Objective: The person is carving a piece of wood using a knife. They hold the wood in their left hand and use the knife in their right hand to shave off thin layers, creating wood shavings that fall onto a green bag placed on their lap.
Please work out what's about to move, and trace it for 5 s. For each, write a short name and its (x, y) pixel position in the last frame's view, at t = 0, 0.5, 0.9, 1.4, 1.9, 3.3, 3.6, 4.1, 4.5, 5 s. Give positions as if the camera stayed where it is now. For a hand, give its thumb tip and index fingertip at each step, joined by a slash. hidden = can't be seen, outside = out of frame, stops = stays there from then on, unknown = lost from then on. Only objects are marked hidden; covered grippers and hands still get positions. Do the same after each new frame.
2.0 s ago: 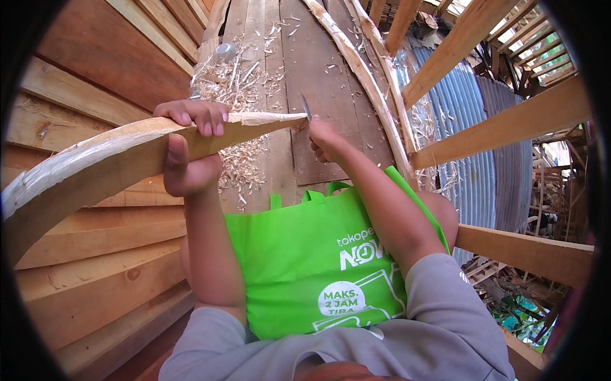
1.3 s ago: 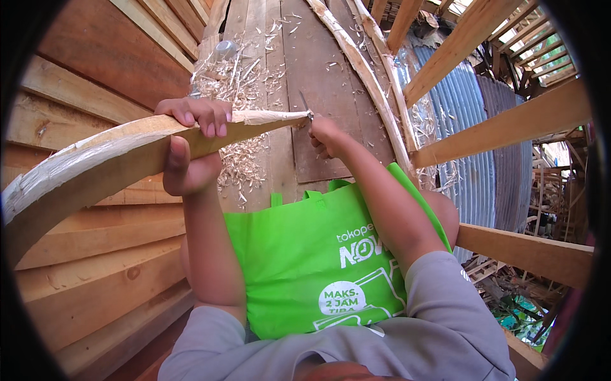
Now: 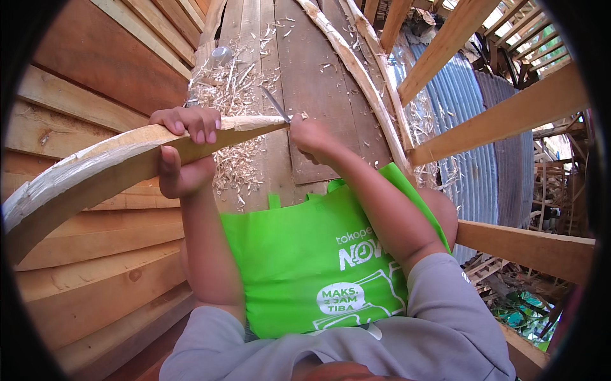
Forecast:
long curved wood piece: (136, 155) (136, 153) (135, 157) (132, 156) (128, 155) stops
dark-handled carving knife: (284, 116) (292, 116) (276, 117) (272, 115) (268, 113) (275, 113) (267, 111) (269, 115) (303, 108) (290, 80)
right hand: (296, 115)/(294, 140) (291, 122)/(288, 142) (289, 114)/(291, 142) (281, 117)/(292, 139) (278, 114)/(288, 142) (280, 116)/(289, 139) (277, 113)/(287, 138) (273, 113)/(298, 133) (305, 90)/(307, 116) (291, 88)/(292, 111)

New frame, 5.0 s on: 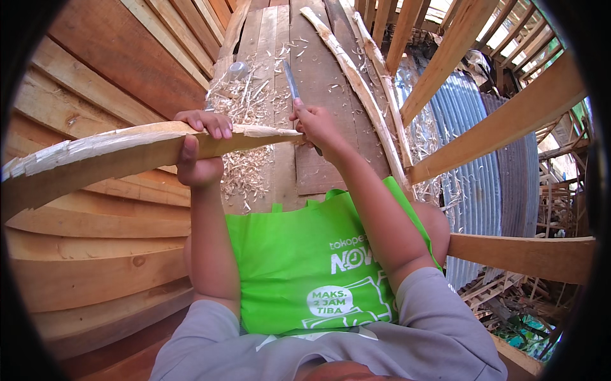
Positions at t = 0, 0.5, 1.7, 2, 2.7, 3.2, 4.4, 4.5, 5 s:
dark-handled carving knife: (296, 98) (274, 123) (285, 122) (357, 115) (296, 128) (301, 131) (296, 131) (290, 130) (284, 129)
right hand: (296, 105)/(296, 126) (280, 126)/(291, 145) (288, 118)/(306, 141) (360, 100)/(348, 114) (298, 134)/(300, 149) stops

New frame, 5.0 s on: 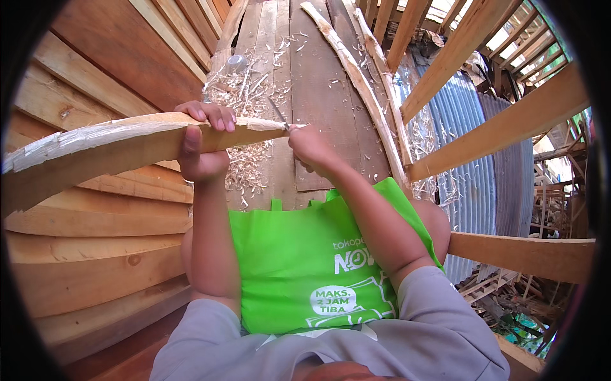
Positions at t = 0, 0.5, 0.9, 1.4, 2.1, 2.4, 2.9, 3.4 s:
dark-handled carving knife: (285, 123) (281, 126) (299, 129) (296, 126) (293, 124) (292, 125) (281, 126) (288, 127)
right hand: (298, 133)/(297, 146) (290, 130)/(292, 148) (299, 129)/(299, 146) (298, 132)/(296, 143) (294, 129)/(291, 146) (292, 129)/(291, 147) stops

